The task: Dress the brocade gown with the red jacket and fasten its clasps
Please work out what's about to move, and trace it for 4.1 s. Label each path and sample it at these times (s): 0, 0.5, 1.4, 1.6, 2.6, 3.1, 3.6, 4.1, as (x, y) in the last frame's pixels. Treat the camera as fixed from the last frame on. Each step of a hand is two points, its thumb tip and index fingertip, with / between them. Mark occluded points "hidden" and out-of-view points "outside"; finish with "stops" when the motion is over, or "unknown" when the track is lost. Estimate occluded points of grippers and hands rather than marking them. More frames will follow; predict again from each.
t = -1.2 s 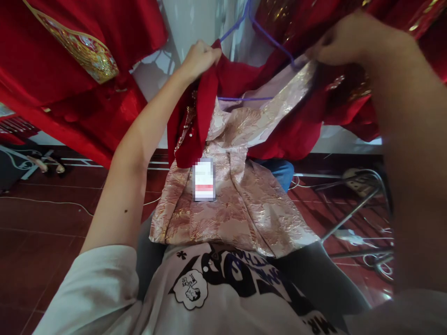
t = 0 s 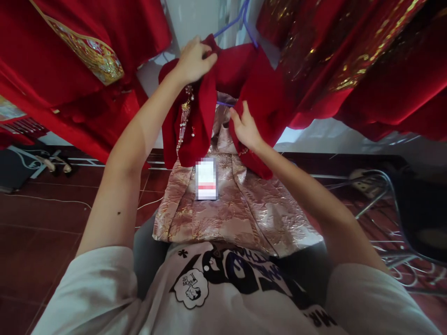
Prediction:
red jacket with clasps: (234, 73) (238, 77) (240, 123) (234, 123) (227, 119) (229, 120) (230, 118) (225, 84)
left hand: (209, 60)/(209, 67) (206, 83)/(210, 72) (215, 98)/(210, 95) (218, 103)/(218, 97) (212, 103)/(215, 100) (216, 108)/(221, 105) (220, 109)/(223, 107) (232, 110)/(236, 103)
right hand: (225, 102)/(229, 106) (252, 82)/(265, 87) (211, 91)/(229, 81) (210, 93)/(222, 85) (211, 95)/(224, 88) (215, 97)/(225, 88) (217, 99)/(228, 89) (227, 89)/(231, 84)

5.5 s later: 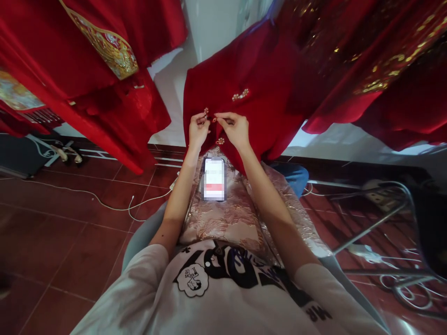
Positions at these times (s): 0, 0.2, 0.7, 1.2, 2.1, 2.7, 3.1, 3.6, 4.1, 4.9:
left hand: (211, 118)/(206, 113) (212, 121)/(208, 115) (208, 118)/(210, 113) (210, 115)/(211, 112) (211, 116)/(210, 111) (206, 144)/(205, 129) (200, 144)/(200, 139) (219, 149)/(221, 143) stops
right hand: (217, 118)/(213, 115) (217, 123)/(213, 116) (216, 117)/(213, 113) (217, 116)/(212, 112) (218, 116)/(214, 112) (220, 142)/(225, 137) (223, 144)/(230, 142) (225, 139)/(232, 138) (221, 143)/(229, 142) (228, 144)/(230, 140)

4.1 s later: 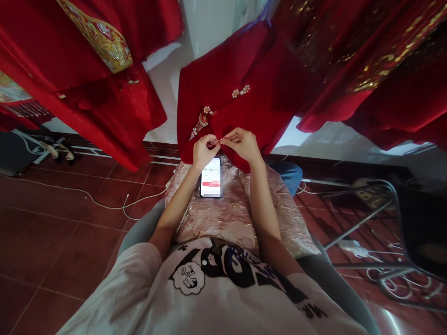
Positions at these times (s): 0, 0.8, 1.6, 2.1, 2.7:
left hand: (215, 145)/(218, 143) (215, 145)/(219, 142) (221, 140)/(218, 142) (213, 115)/(213, 121) (214, 107)/(211, 113)
right hand: (217, 140)/(225, 139) (224, 141)/(226, 138) (253, 122)/(253, 124) (253, 125)/(254, 126) (252, 127)/(253, 128)

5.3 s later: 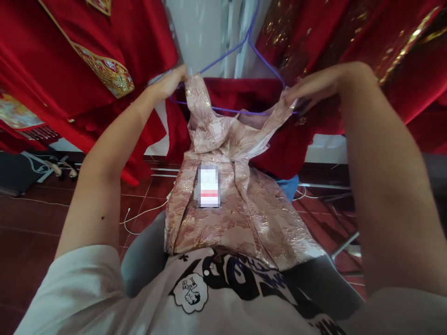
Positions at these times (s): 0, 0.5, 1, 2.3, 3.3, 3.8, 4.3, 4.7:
red jacket with clasps: (241, 96) (185, 129) (185, 129) (185, 129) (185, 129) (185, 129) (183, 144) (173, 118)
right hand: (280, 86)/(280, 109) (299, 84)/(305, 83) (274, 122)/(272, 123) (298, 65)/(296, 68) (291, 75)/(295, 78) (286, 77)/(289, 84) (286, 77)/(288, 83) (290, 76)/(297, 81)

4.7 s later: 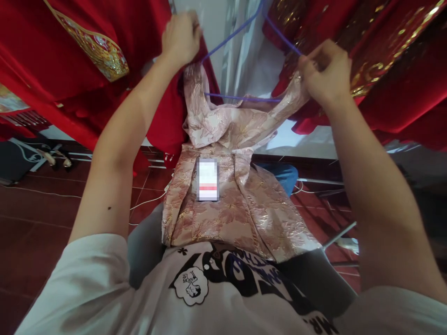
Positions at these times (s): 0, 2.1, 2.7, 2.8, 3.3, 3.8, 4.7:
red jacket with clasps: (171, 107) (233, 78) (241, 81) (241, 82) (238, 79) (237, 74) (236, 116)
pink-gold brocade gown: (230, 177) (230, 193) stops
purple clothes hanger: (258, 26) (250, 32) (252, 33) (253, 31) (250, 31) stops
left hand: (198, 33)/(197, 35) (210, 62)/(206, 68) (210, 66)/(210, 74) (210, 68)/(212, 75) (209, 66)/(212, 73) (205, 71)/(202, 73) (230, 101)/(223, 92)
right hand: (300, 63)/(306, 69) (279, 78)/(271, 58) (323, 92)/(313, 90) (329, 88)/(321, 84) (258, 106)/(255, 100) (253, 97)/(265, 93) (219, 97)/(231, 90)

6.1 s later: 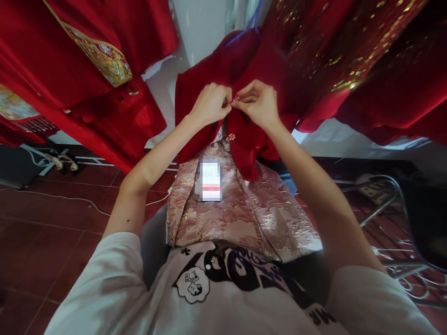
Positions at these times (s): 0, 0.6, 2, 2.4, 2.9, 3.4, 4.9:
red jacket with clasps: (236, 119) (233, 90) (235, 100) (235, 100) (235, 100) (235, 102) (234, 104)
left hand: (227, 109)/(227, 107) (224, 102)/(221, 103) (202, 118)/(200, 115) (201, 117)/(201, 114) (195, 123)/(197, 119) (196, 148)/(196, 128) (203, 147)/(204, 137)
right hand: (222, 101)/(233, 88) (237, 123)/(239, 104) (207, 117)/(203, 116) (203, 117)/(202, 113) (208, 121)/(204, 118) (222, 147)/(222, 140) (211, 144)/(217, 141)

